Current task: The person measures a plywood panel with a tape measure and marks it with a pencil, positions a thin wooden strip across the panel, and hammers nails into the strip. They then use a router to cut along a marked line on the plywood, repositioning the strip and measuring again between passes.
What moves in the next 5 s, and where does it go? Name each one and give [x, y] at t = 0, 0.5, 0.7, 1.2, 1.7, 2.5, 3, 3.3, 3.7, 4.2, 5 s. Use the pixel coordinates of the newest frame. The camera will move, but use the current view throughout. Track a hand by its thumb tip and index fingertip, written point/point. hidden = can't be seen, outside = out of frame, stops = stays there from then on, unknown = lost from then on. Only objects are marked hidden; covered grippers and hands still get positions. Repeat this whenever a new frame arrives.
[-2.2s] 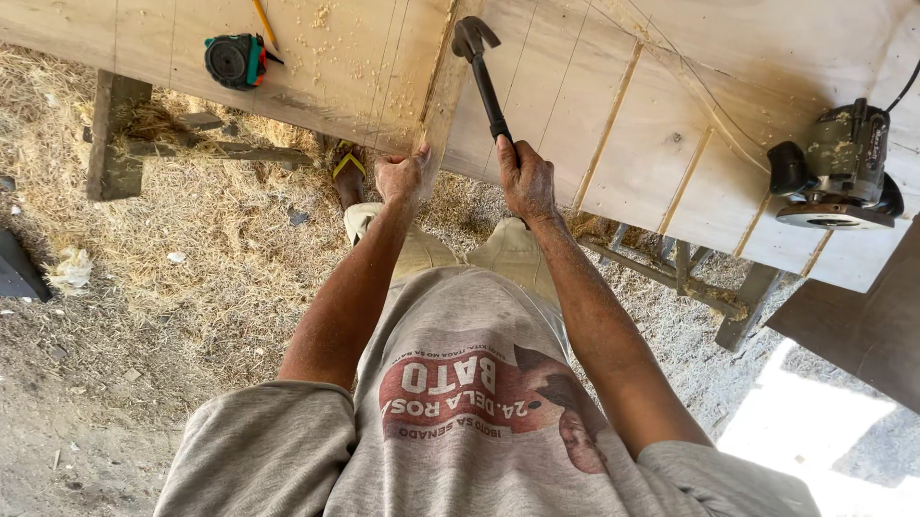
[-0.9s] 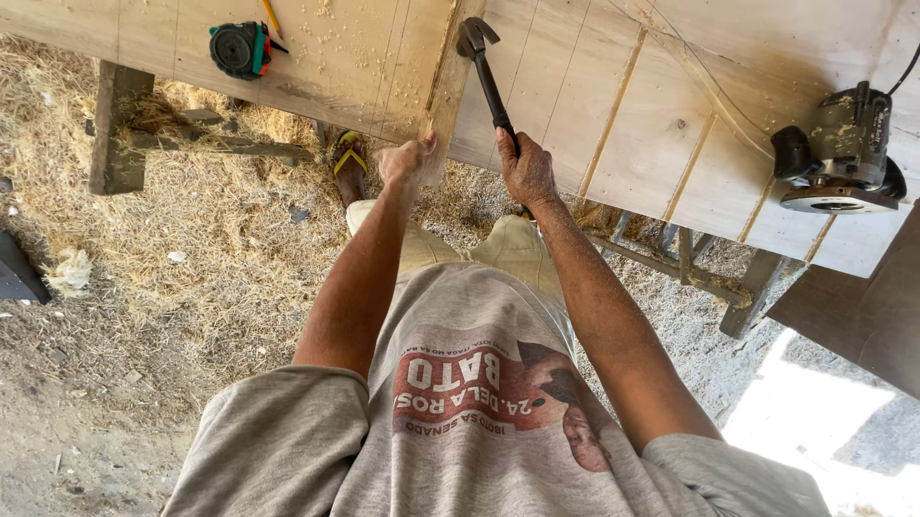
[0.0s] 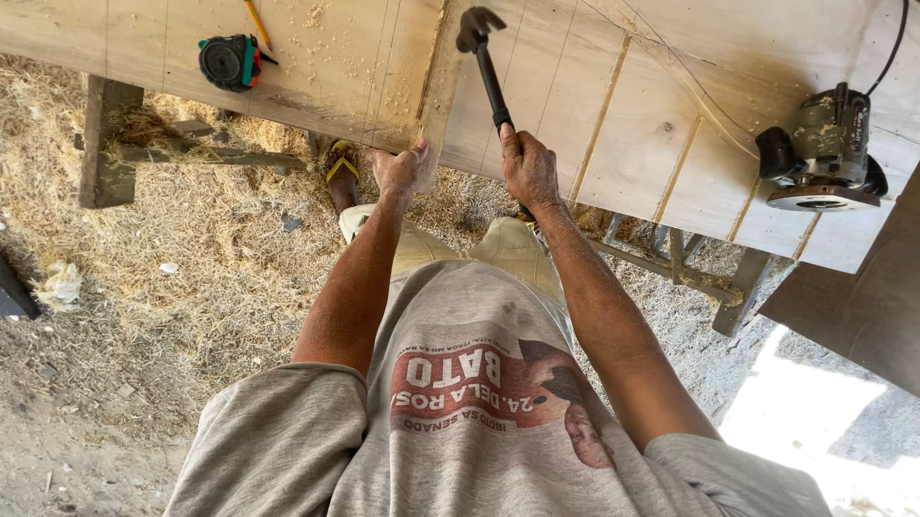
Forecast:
black claw hammer: [492, 83] [482, 97] [482, 96] [483, 95] [482, 99] [485, 106] [479, 146] [561, 178] [481, 134] [367, 48] [305, 0]
left hand: [427, 140]/[380, 151] [427, 142]/[376, 145] [427, 142]/[386, 151] [426, 143]/[392, 148] [427, 142]/[384, 149] [429, 139]/[401, 152] [425, 134]/[400, 149] [426, 133]/[396, 150] [428, 131]/[406, 148] [385, 126]/[355, 143] [598, 131]/[586, 138]
right hand: [504, 130]/[505, 156] [498, 138]/[506, 159] [497, 136]/[506, 159] [498, 137]/[506, 160] [496, 141]/[504, 163] [505, 154]/[506, 172] [500, 187]/[498, 197] [534, 214]/[530, 184] [501, 182]/[501, 188] [391, 97]/[408, 98] [621, 103]/[613, 106]

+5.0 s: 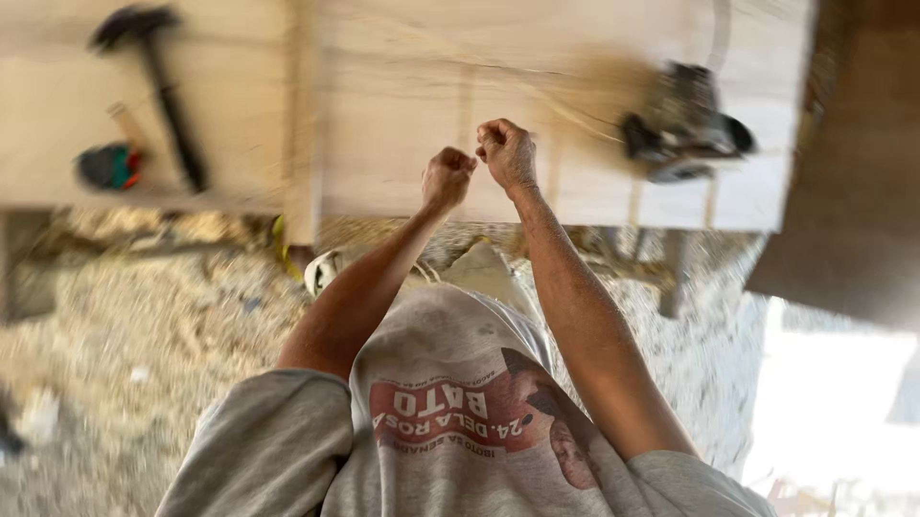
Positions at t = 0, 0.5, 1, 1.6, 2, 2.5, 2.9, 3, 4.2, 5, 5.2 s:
electric wood router: [683, 124] [683, 124] [674, 136] [608, 126] [463, 64] [386, 23] [373, 13] [369, 10] [365, 3] outside outside
left hand: [475, 157]/[469, 165] [606, 180]/[593, 190] [631, 139]/[606, 173] [570, 144]/[561, 151] [438, 119]/[411, 119] [378, 87]/[350, 84] [372, 77]/[347, 79] [371, 75]/[344, 76] [362, 69]/[341, 74] [349, 59]/[328, 72] [349, 61]/[330, 74]
right hand: [482, 128]/[480, 132] [636, 165]/[635, 164] [721, 135]/[731, 154] [634, 136]/[638, 145] [491, 42]/[488, 19] outside outside outside outside outside outside

